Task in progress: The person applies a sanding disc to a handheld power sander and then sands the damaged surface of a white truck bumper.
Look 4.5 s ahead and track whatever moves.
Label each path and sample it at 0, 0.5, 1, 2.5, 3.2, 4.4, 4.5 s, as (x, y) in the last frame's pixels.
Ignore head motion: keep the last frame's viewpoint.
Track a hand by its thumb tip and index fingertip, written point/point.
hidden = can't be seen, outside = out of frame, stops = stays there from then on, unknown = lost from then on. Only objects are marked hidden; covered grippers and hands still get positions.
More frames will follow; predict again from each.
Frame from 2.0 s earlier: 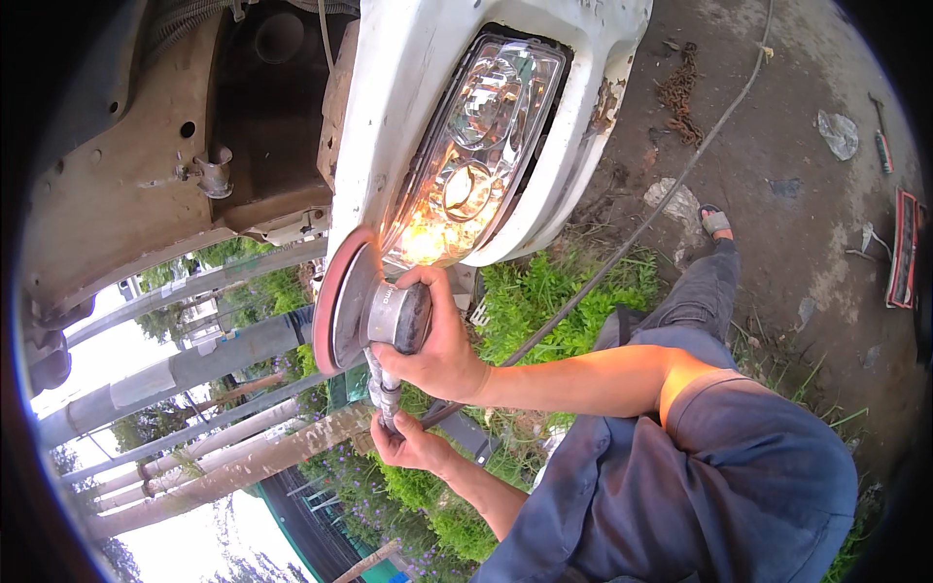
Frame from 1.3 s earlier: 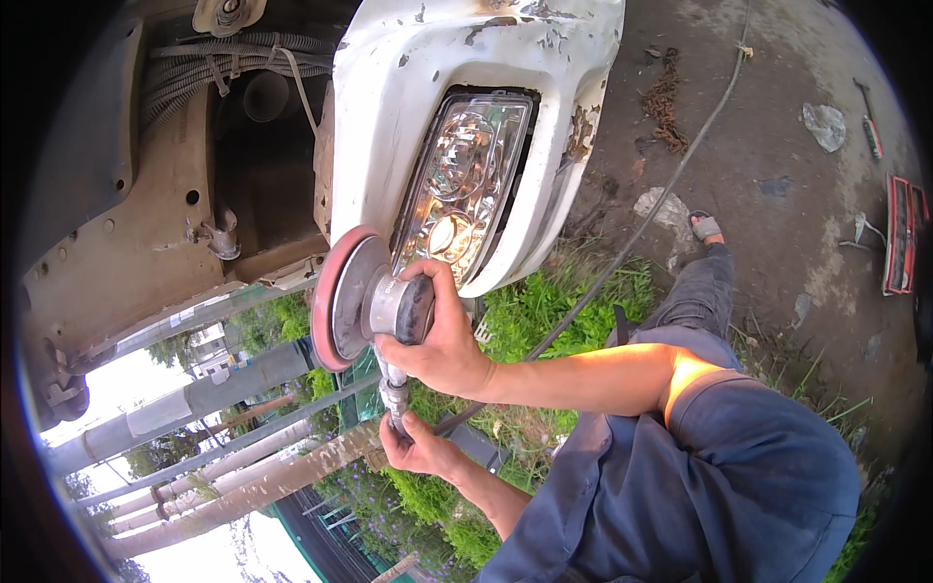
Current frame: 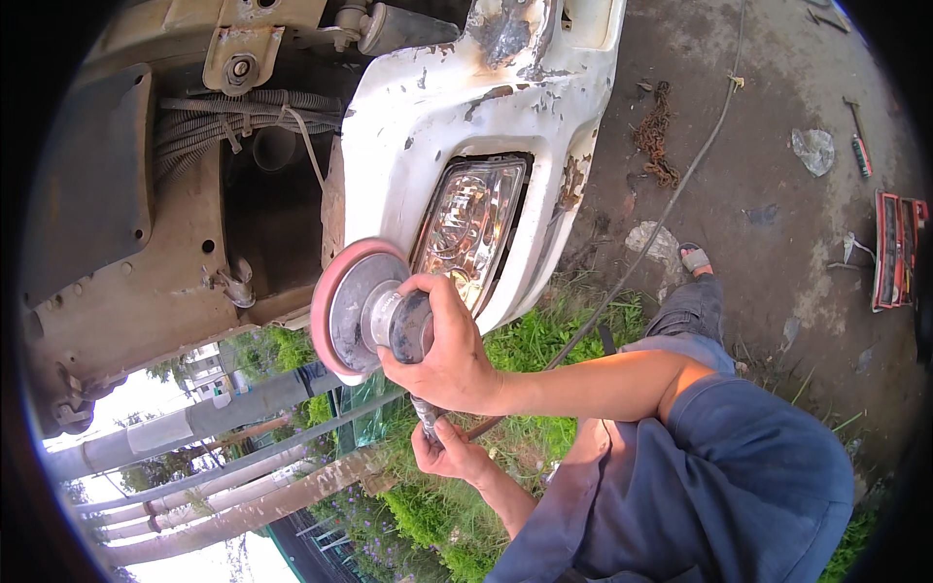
pneumatic orbital sander with pink pad: (379, 315) (403, 244) (392, 371) (398, 383) (405, 350) (433, 270) (439, 261)
black air hose: (488, 424) (527, 386) (554, 376) (556, 381) (572, 360) (527, 386) (530, 381)
left hand: (436, 417)/(435, 418) (473, 364)/(477, 364) (467, 433)/(475, 431) (422, 474)/(412, 478) (425, 460)/(414, 466) (443, 398)/(428, 407) (447, 390)/(432, 399)
right hand: (387, 349)/(405, 285) (408, 276)/(424, 206) (402, 404)/(392, 358) (417, 403)/(413, 350) (425, 370)/(423, 320) (454, 288)/(450, 236) (459, 277)/(456, 227)

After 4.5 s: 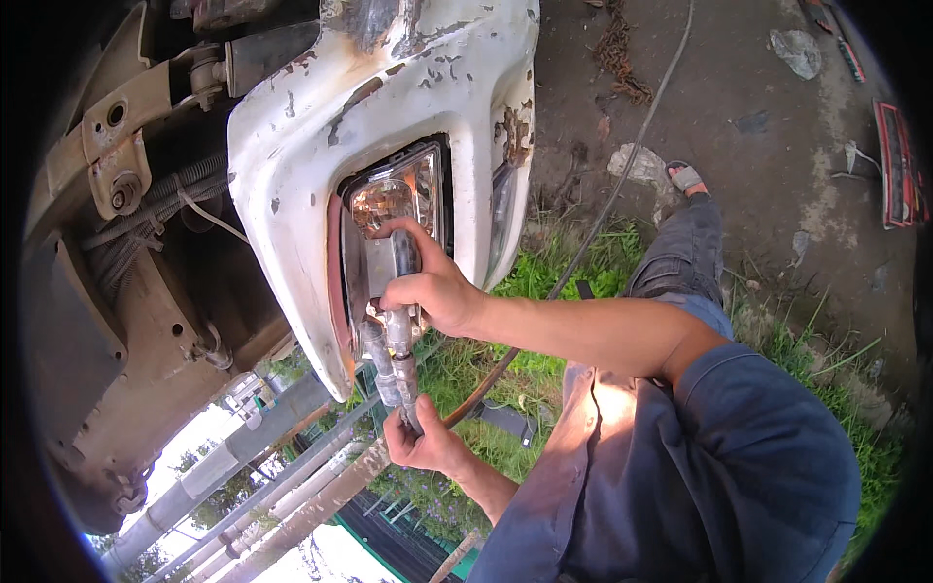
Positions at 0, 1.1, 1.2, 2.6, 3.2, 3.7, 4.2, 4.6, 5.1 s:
pneumatic orbital sander with pink pad: (373, 277) (396, 334) (397, 337) (400, 371) (402, 382) (406, 389) (405, 391) (395, 405) (374, 371)
black air hose: (493, 377) (492, 408) (492, 409) (500, 428) (495, 445) (481, 448) (483, 446) (492, 443) (471, 418)
left hand: (418, 395)/(409, 404) (451, 422)/(441, 430) (451, 423)/(441, 432) (452, 447)/(447, 457) (464, 454)/(457, 460) (462, 449)/(453, 455) (458, 446)/(454, 450) (463, 440)/(467, 435) (460, 406)/(460, 351)
right hand: (387, 298)/(376, 241) (408, 353)/(391, 300) (408, 357)/(390, 304) (411, 384)/(394, 341) (418, 409)/(392, 364) (415, 412)/(391, 367) (417, 411)/(395, 371) (405, 432)/(381, 403) (407, 389)/(362, 414)

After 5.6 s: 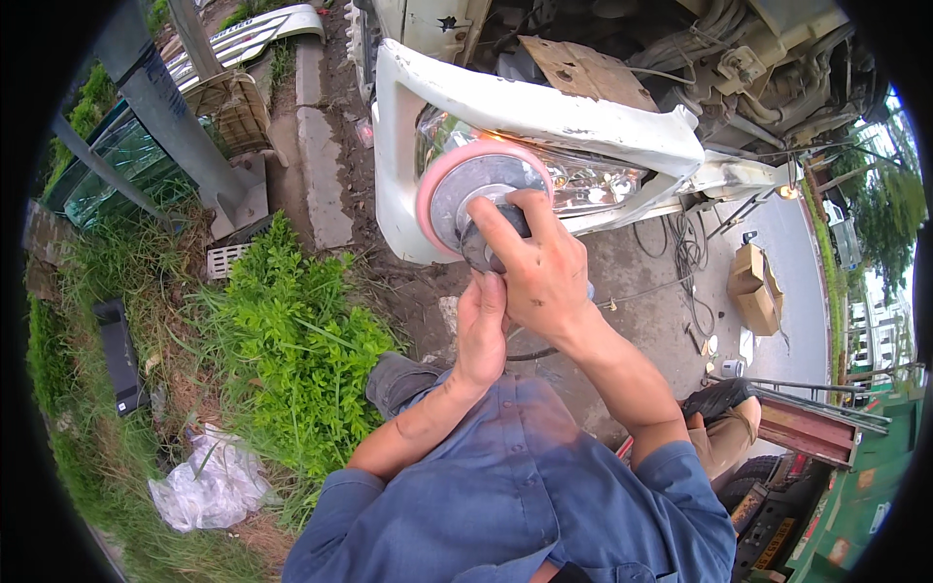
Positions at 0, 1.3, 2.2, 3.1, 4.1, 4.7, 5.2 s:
pneumatic orbital sander with pink pad: (485, 207) (603, 165) (609, 142) (630, 132) (551, 128) (527, 133) (732, 277)
black air hose: (531, 356) (485, 314) (504, 293) (521, 293) (482, 316) (450, 332) (574, 337)
left hand: (480, 276)/(518, 255) (567, 225)/(642, 210) (592, 219)/(650, 181) (637, 217)/(645, 189) (535, 192)/(579, 148) (492, 196)/(568, 143) (720, 374)/(702, 305)
right hand: (493, 258)/(476, 209) (582, 231)/(599, 186) (580, 225)/(570, 196) (576, 222)/(562, 199) (546, 192)/(518, 150) (527, 193)/(498, 139) (697, 315)/(770, 303)

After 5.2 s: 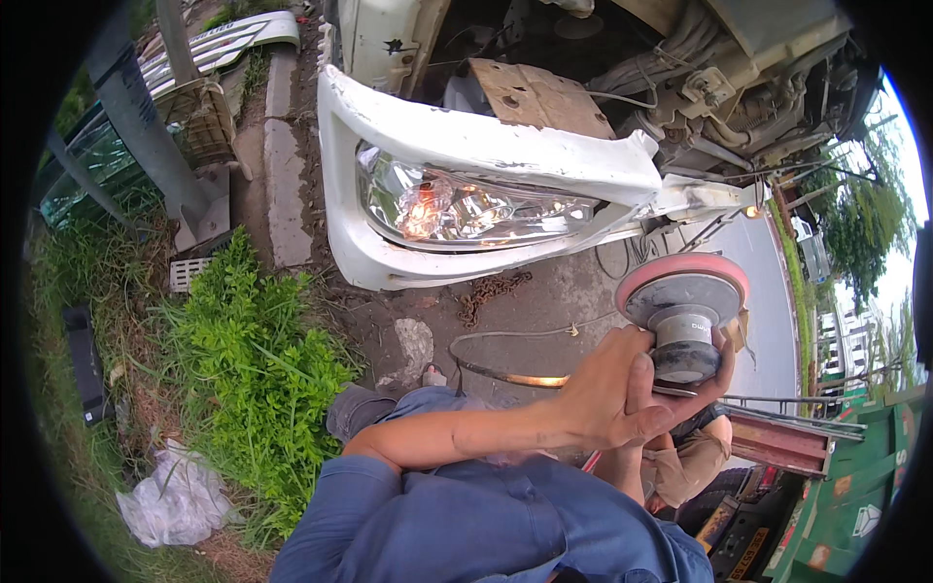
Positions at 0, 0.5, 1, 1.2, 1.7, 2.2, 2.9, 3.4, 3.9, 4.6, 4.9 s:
pneumatic orbital sander with pink pad: (682, 315) (643, 321) (628, 247) (604, 214) (628, 218) (620, 216) (632, 237) (627, 261) (620, 269) (622, 280) (632, 281)
black air hose: (510, 377) (567, 386) (535, 336) (509, 348) (529, 329) (523, 340) (538, 309) (584, 336) (583, 346) (593, 351) (604, 354)
left hand: (664, 418)/(650, 343) (542, 394)/(538, 375) (481, 356)/(473, 357) (458, 341)/(453, 357) (466, 338)/(461, 354) (464, 340)/(459, 356) (474, 321)/(465, 339) (523, 279)/(517, 268) (587, 224)/(568, 193) (538, 312)/(543, 288) (430, 435)/(425, 428)
right hand: (641, 356)/(725, 340) (672, 344)/(677, 316) (613, 256)/(645, 259) (574, 237)/(625, 228) (598, 227)/(644, 228) (589, 232)/(636, 227) (621, 232)/(643, 242) (612, 260)/(640, 264) (607, 273)/(633, 274) (610, 287)/(639, 284) (614, 293)/(646, 281)

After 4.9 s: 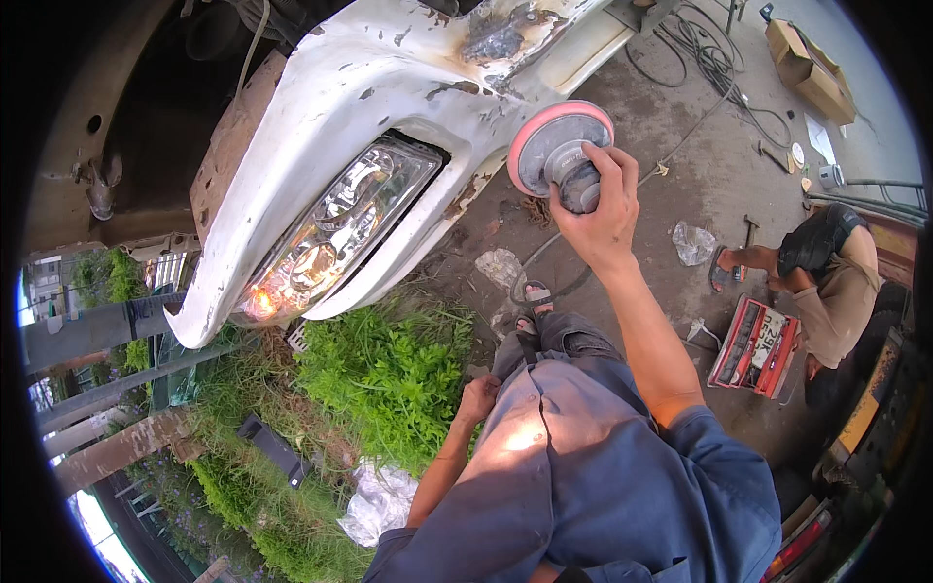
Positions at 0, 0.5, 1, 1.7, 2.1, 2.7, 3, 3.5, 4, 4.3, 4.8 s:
pneumatic orbital sander with pink pad: (564, 157) (518, 145) (522, 146) (381, 176) (314, 208) (292, 281) (279, 301) (261, 330) (264, 311) (258, 320) (251, 329)
black air hose: (566, 289) (538, 258) (547, 252) (551, 211) (526, 225) (500, 261) (494, 272) (473, 282) (474, 278) (468, 278) (457, 283)
left hand: (499, 391)/(496, 383) (479, 368)/(477, 361) (369, 269)/(355, 266) (364, 258)/(353, 259) (370, 255)/(357, 258) (372, 252)/(360, 257) (373, 252)/(362, 257) stops
right hand: (555, 187)/(582, 146) (538, 184)/(520, 151) (536, 157)/(522, 154) (397, 158)/(378, 192) (338, 183)/(320, 224) (294, 271)/(288, 293) (281, 291)/(277, 314) (258, 326)/(256, 345) (255, 311)/(255, 337) (247, 328)/(247, 344) (237, 344)/(235, 361)

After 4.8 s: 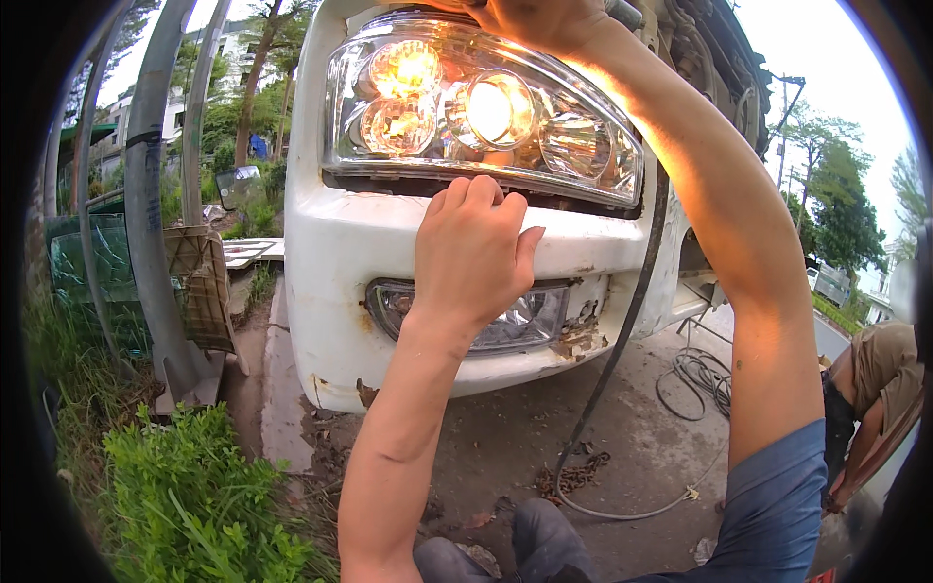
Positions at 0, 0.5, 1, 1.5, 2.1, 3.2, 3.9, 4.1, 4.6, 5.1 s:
pneumatic orbital sander with pink pad: (445, 6) (467, 9) (489, 14) (511, 19) (534, 23) hidden (593, 61) (618, 76) (645, 95) (671, 126)
black air hose: (624, 332) (589, 337) (605, 346) (609, 348) (624, 349) (616, 351) (638, 360) (641, 362) (661, 365) (674, 392)
right hand: outside outside outside outside (547, 4)/outside (534, 4)/outside (604, 47)/(598, 22) (629, 72)/(623, 48) (659, 100)/(650, 87) (686, 128)/(683, 102)

